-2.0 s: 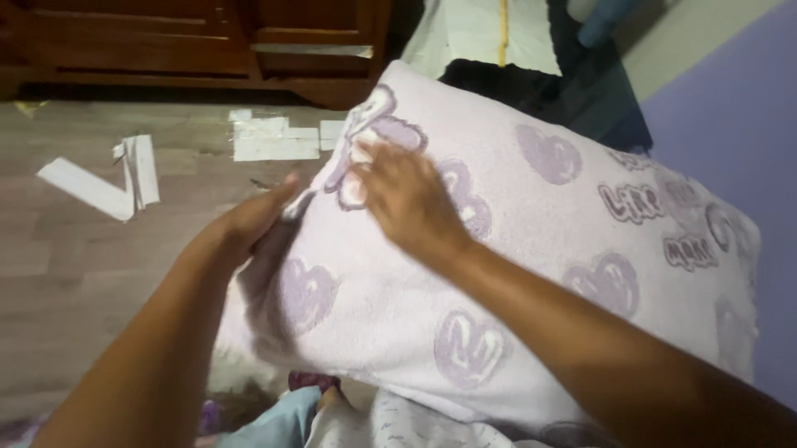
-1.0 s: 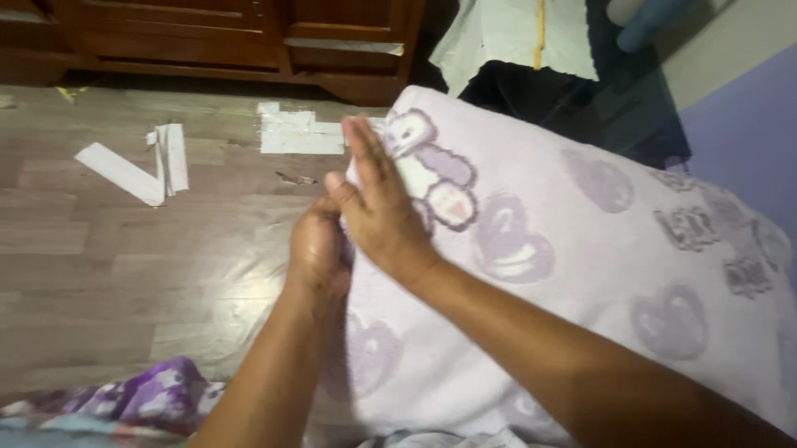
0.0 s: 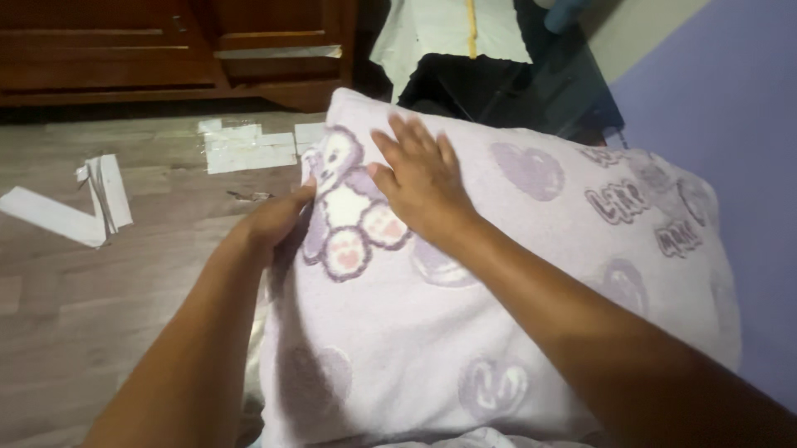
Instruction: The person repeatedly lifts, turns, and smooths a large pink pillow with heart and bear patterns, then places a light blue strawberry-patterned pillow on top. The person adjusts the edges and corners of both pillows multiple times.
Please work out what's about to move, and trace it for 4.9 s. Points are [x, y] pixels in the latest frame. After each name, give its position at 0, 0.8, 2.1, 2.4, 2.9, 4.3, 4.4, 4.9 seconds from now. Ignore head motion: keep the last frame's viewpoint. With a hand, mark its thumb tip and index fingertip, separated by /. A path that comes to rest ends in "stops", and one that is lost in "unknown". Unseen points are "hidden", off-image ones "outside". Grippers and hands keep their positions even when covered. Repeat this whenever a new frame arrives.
pink pillow with heart and bear patterns: [523, 274] [521, 286] [541, 291] [527, 294] [527, 277] [507, 265] [508, 266] [508, 250]
left hand: [304, 191]/[317, 217] [301, 163]/[332, 182] [316, 150]/[327, 156] [309, 182]/[298, 181] [309, 181]/[310, 159] [244, 210]/[252, 220] [247, 214]/[257, 221] [262, 287]/[262, 299]
right hand: [370, 170]/[376, 133] [368, 230]/[372, 178] [378, 178]/[381, 136] [423, 252]/[433, 212] [439, 170]/[452, 166] [299, 259]/[300, 202] [307, 267]/[301, 210] [314, 265]/[305, 216]

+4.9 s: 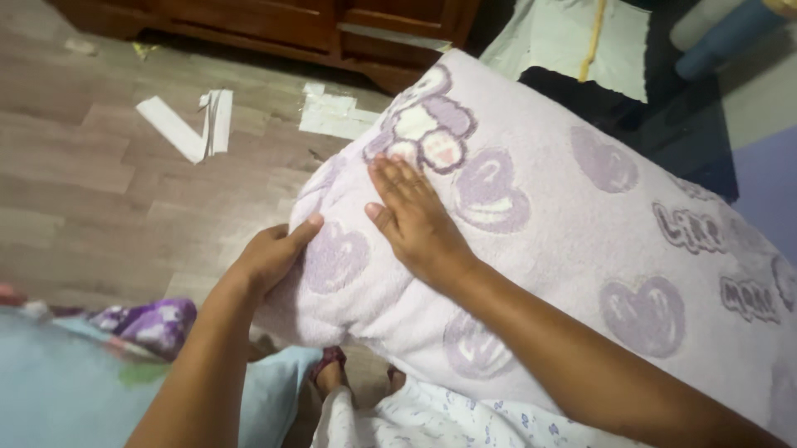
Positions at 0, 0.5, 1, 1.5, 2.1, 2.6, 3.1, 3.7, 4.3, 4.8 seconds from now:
pink pillow with heart and bear patterns: [560, 255] [547, 252] [536, 257] [526, 265] [540, 266] [520, 282] [529, 276] [535, 287] [546, 292] [551, 285]
left hand: [316, 221]/[311, 234] [290, 194]/[304, 198] [283, 223]/[270, 223] [301, 239]/[298, 229] [384, 316]/[345, 293] [480, 382]/[489, 363] [496, 399]/[495, 392] outside outside [596, 430]/[557, 434]
right hand: [369, 208]/[373, 163] [328, 248]/[329, 197] [348, 234]/[365, 190] [406, 260]/[430, 214] [481, 310]/[489, 261] [516, 347]/[525, 292] [520, 328]/[530, 280] [577, 404]/[584, 345] [578, 388]/[585, 341] [578, 312]/[605, 261]

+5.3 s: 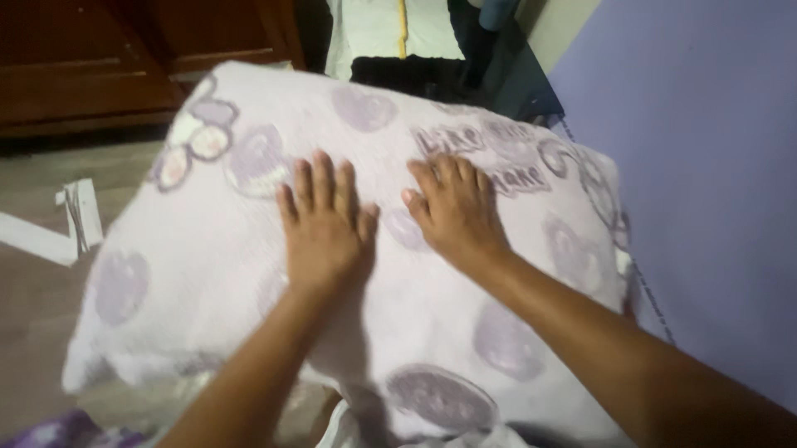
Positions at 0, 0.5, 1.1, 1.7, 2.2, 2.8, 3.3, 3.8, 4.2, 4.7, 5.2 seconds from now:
pink pillow with heart and bear patterns: [367, 230] [364, 237] [365, 241] [365, 238] [380, 247] [383, 238] [387, 230] [379, 233] [375, 240] [386, 246] [390, 256]
left hand: [374, 206]/[343, 160] [336, 112]/[325, 93] [352, 113]/[330, 110] [348, 87]/[341, 81] [268, 80]/[255, 106] [238, 60]/[247, 67] [201, 27]/[202, 38] [189, 43]/[214, 77] [109, 41]/[163, 98] [217, 85]/[231, 106] [202, 79]/[234, 101]
right hand: [411, 202]/[418, 170] [363, 134]/[373, 109] [357, 136]/[357, 121] [374, 108]/[384, 107] [389, 112]/[392, 103] [270, 67]/[281, 83] [305, 45]/[315, 53] [231, 21]/[251, 55] [242, 46]/[275, 82] [239, 63]/[268, 79] [257, 159]/[277, 107]

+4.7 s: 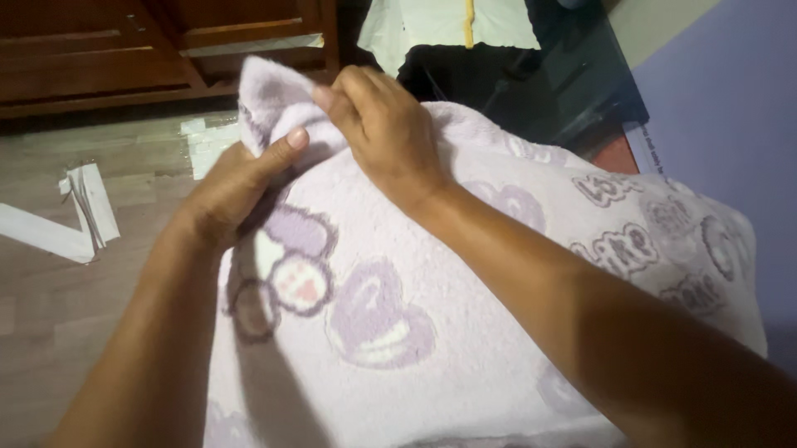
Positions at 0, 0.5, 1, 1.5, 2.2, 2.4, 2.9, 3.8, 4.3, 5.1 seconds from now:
pink pillow with heart and bear patterns: [486, 336] [484, 341] [484, 338] [476, 334] [481, 329] [477, 323] [473, 323] [479, 298] [475, 305] [455, 309]
left hand: [282, 119]/[286, 134] [264, 111]/[288, 123] [205, 92]/[246, 105] [227, 129]/[252, 135] [316, 189]/[280, 174] [206, 156]/[272, 158] [262, 165]/[255, 167] [295, 191]/[250, 166] [297, 189]/[269, 169] [154, 207]/[240, 221]
right hand: [322, 100]/[346, 113] [323, 209]/[349, 143] [304, 221]/[313, 159] [296, 226]/[301, 159] [313, 247]/[331, 181] [281, 265]/[285, 197] [317, 268]/[306, 204] [427, 207]/[412, 156] [430, 248]/[443, 190] [267, 320]/[283, 240]

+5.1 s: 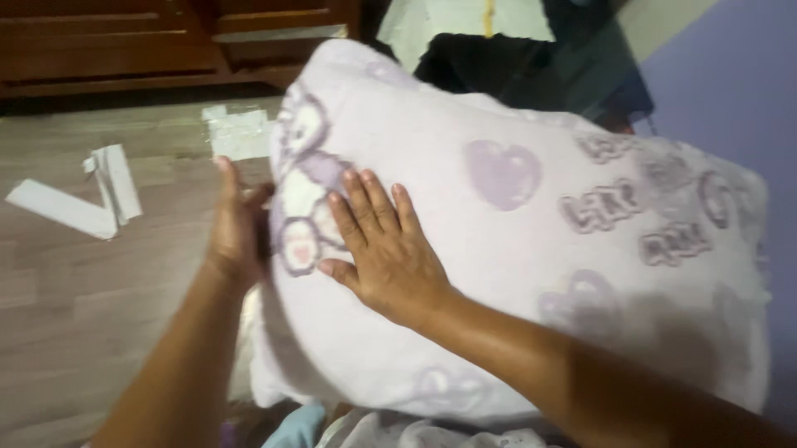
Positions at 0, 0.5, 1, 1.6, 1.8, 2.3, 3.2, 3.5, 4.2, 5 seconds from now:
pink pillow with heart and bear patterns: [492, 268] [509, 281] [513, 278] [530, 287] [517, 294] [522, 284] [523, 269] [522, 284] [520, 283] [488, 284]
left hand: [223, 165]/[289, 187] [263, 181]/[327, 182] [239, 206]/[322, 217] [285, 176]/[312, 192] [308, 107]/[320, 134] [338, 77]/[344, 83] [289, 40]/[318, 84] [321, 63]/[323, 85] [316, 56]/[271, 4] [430, 83]/[425, 84]
right hand: [324, 268]/[338, 198] [312, 244]/[330, 184] [308, 251]/[309, 196] [336, 178]/[338, 140] [342, 199]/[337, 159] [378, 111]/[405, 65] [372, 68]/[409, 73] [366, 91]/[382, 90] [431, 93]/[460, 91] [507, 108]/[514, 106]

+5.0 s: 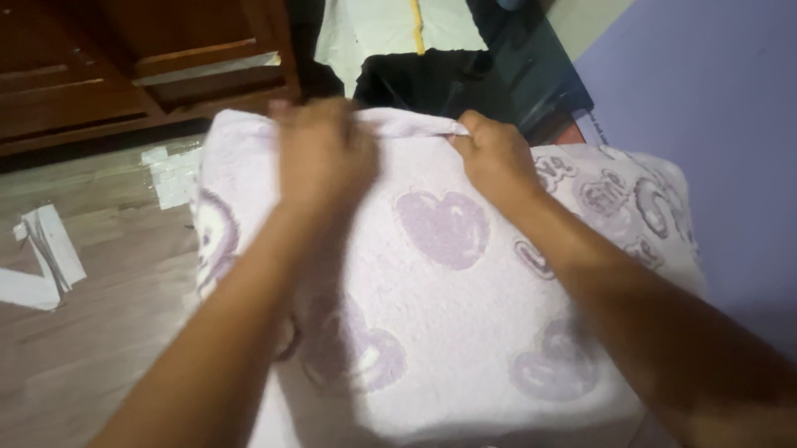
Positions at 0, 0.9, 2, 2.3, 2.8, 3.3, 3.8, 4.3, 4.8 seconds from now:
pink pillow with heart and bear patterns: [455, 330] [451, 319] [439, 292] [418, 298] [499, 283] [510, 286] [509, 292] [507, 301] [505, 294]
left hand: [361, 129]/[357, 130] [410, 141]/[400, 137] [495, 139]/[481, 124] [530, 161]/[525, 154] [574, 105]/[568, 107] [659, 95]/[637, 97] [624, 82]/[595, 105] [638, 90]/[611, 112] [682, 100]/[655, 121]
right hand: [450, 139]/[458, 135] [521, 154]/[530, 153] [569, 155]/[581, 155] [581, 163]/[580, 160] [680, 104]/[698, 139] [699, 105]/[710, 136] [680, 154]/[693, 142] [697, 123]/[716, 138] [743, 128]/[723, 132]

